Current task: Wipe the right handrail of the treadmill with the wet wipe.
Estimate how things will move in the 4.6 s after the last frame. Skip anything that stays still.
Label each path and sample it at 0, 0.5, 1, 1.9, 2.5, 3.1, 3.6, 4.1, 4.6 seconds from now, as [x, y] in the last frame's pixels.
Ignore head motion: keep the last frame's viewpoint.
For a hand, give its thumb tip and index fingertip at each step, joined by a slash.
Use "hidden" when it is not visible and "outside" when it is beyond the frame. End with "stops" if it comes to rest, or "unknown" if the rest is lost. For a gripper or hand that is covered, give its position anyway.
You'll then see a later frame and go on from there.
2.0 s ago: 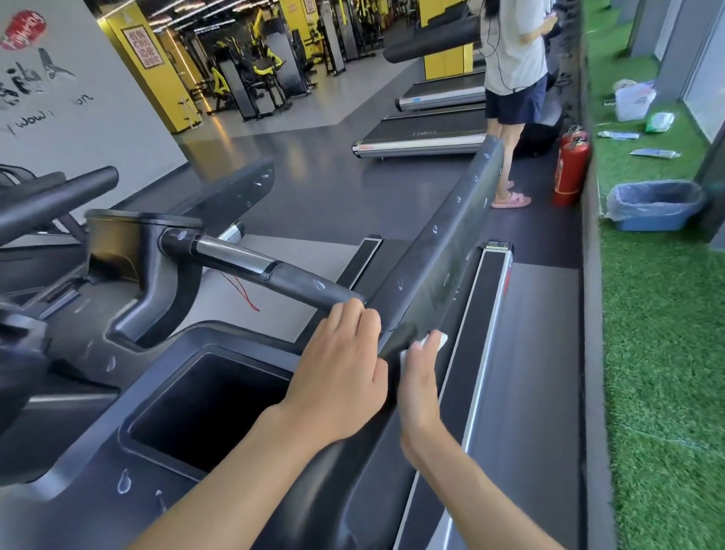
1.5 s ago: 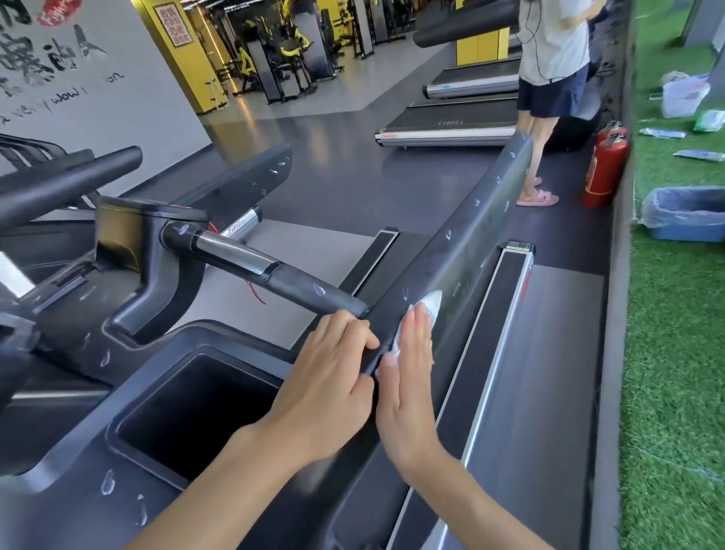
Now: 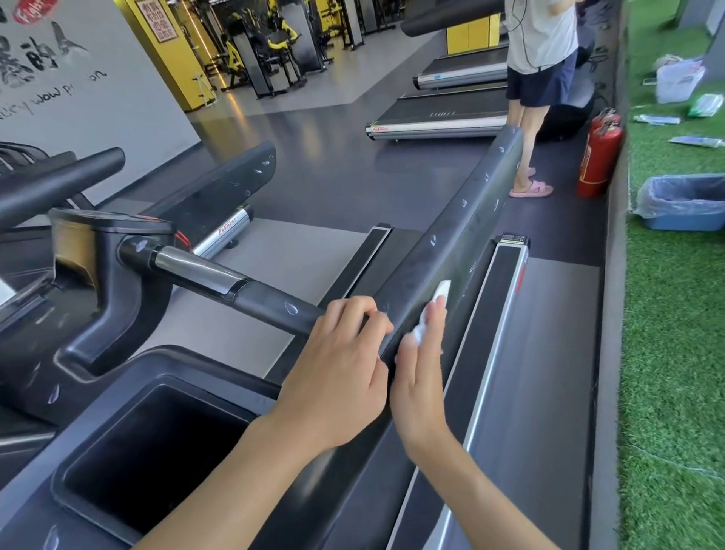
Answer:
white wet wipe: [432, 308] [424, 330] [436, 337] [439, 286] [446, 318] [441, 281] [465, 283] [463, 263] [456, 241]
left hand: [369, 353]/[384, 337] [370, 353]/[384, 337] [369, 355]/[385, 336] [373, 322]/[396, 291] [374, 322]/[394, 294] [415, 276]/[422, 260] [423, 272]/[417, 272] [427, 273]/[420, 275] [406, 288]/[417, 278]
right hand: [411, 328]/[442, 287] [421, 364]/[415, 330] [429, 354]/[425, 332] [426, 307]/[450, 275] [433, 324]/[429, 299] [425, 304]/[447, 270] [445, 294]/[444, 301] [450, 276]/[469, 271] [447, 263]/[464, 234]

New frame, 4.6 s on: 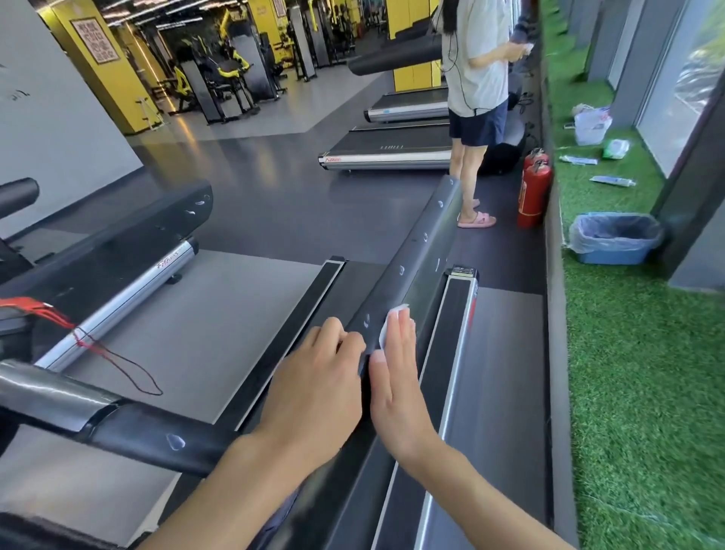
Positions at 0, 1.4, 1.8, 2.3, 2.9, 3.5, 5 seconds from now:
white wet wipe: [392, 321] [428, 303] [423, 285] [413, 299] [432, 301] [431, 246] [442, 231]
left hand: [336, 382]/[348, 371] [366, 338]/[379, 315] [367, 310]/[379, 305] [392, 279]/[397, 266] [400, 289]/[393, 279] [393, 291]/[393, 283] [417, 274]/[423, 248]
right hand: [382, 350]/[401, 311] [417, 314]/[419, 323] [413, 298]/[417, 280] [399, 322]/[423, 288] [429, 293]/[403, 302] [426, 261]/[423, 248] [434, 245]/[446, 225]

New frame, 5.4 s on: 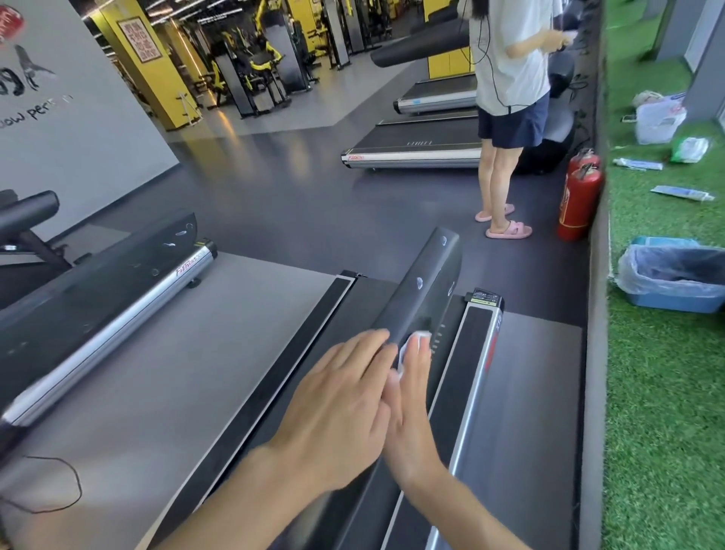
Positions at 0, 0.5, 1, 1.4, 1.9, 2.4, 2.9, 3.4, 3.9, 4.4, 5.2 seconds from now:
white wet wipe: [410, 346] [424, 361] [411, 344] [422, 317] [443, 317] [435, 293] [445, 289] [456, 286] [445, 266] [459, 268] [443, 288]
left hand: [371, 392]/[388, 355] [376, 371]/[385, 340] [372, 356]/[391, 336] [400, 321]/[408, 318] [398, 323]/[406, 322] [404, 305]/[413, 297] [422, 290]/[423, 295] [418, 291]/[422, 293] [429, 277]/[435, 268] [425, 280]/[430, 271] [426, 276]/[435, 255]
right hand: [389, 373]/[418, 335] [406, 362]/[412, 344] [395, 365]/[399, 335] [398, 352]/[423, 311] [419, 328]/[422, 325] [421, 316]/[443, 285] [426, 294]/[431, 289] [446, 286]/[440, 273] [428, 291]/[444, 257] [449, 271]/[446, 273] [451, 319]/[441, 279]

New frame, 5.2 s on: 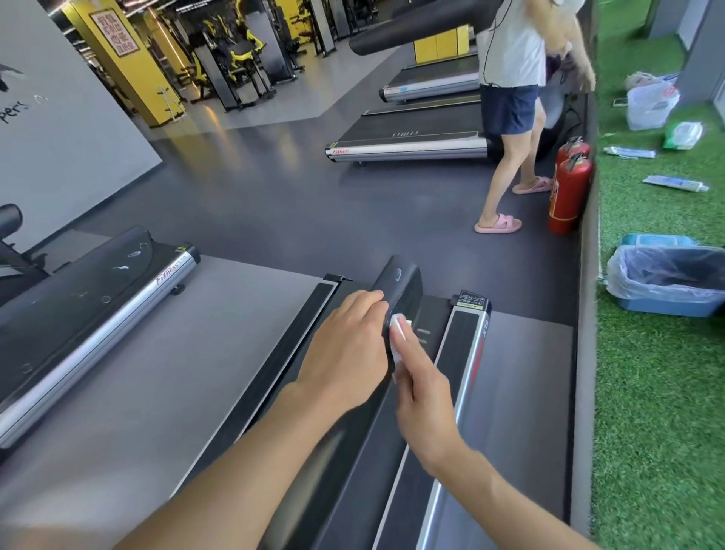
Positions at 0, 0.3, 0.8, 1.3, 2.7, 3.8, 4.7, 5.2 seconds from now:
white wet wipe: [397, 335] [433, 359] [413, 367] [415, 309] [363, 414] outside outside outside
left hand: [372, 326]/[385, 297] [424, 356]/[433, 339] [374, 390]/[415, 371] [357, 376]/[355, 341] [208, 445]/[239, 412] outside outside outside
right hand: [406, 371]/[393, 324] [434, 366]/[432, 353] [397, 361]/[393, 353] [417, 312]/[411, 316] [367, 412]/[358, 405] outside outside outside

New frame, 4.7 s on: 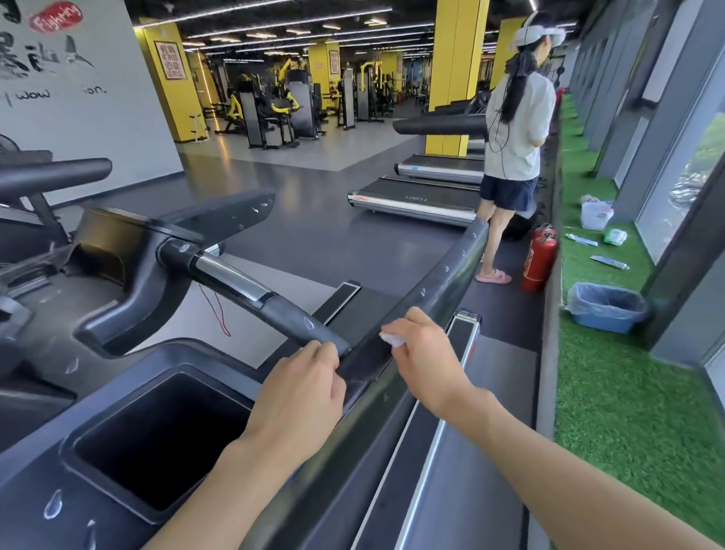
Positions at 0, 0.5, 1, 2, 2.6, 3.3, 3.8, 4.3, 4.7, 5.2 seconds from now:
white wet wipe: [392, 339] [361, 361] [396, 338] [400, 330] [403, 329] [424, 318] [418, 293] [418, 316] [424, 300] [426, 287]
left hand: [329, 360]/[331, 366] [340, 351]/[336, 354] [340, 371]/[339, 369] [376, 352]/[365, 353] [387, 342]/[377, 342] [409, 323]/[393, 311] [409, 332]/[389, 327] [416, 319]/[397, 306] [426, 312]/[407, 302] [426, 311]/[409, 303]
right hand: [412, 345]/[400, 353] [377, 365]/[365, 371] [410, 340]/[398, 346] [414, 337]/[403, 339] [420, 331]/[408, 340] [428, 319]/[421, 322] [437, 301]/[431, 300] [438, 326]/[413, 316] [442, 305]/[425, 307] [448, 293]/[433, 294]

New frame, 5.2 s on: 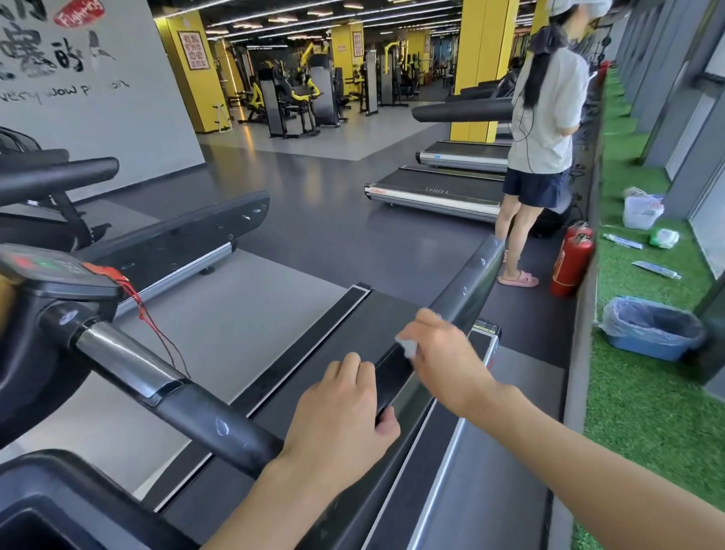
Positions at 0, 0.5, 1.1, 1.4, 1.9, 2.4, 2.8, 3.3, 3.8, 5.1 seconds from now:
white wet wipe: [407, 346] [402, 366] [412, 344] [402, 360] [424, 317] [412, 337] [426, 319] [440, 301] [429, 311] hidden
left hand: [394, 398]/[373, 382] [394, 398]/[373, 379] [394, 400]/[372, 382] [396, 397]/[372, 382] [413, 364]/[386, 355] [427, 352]/[403, 340] [426, 352]/[400, 336] [437, 337]/[415, 328] [445, 326]/[422, 314] [451, 314]/[431, 304]
right hand: [435, 355]/[414, 357] [393, 370]/[385, 362] [428, 348]/[409, 339] [422, 371]/[398, 363] [448, 327]/[422, 320] [437, 359]/[412, 356] [441, 344]/[420, 347] [459, 306]/[438, 301] [453, 334]/[429, 332] [459, 308]/[446, 312]

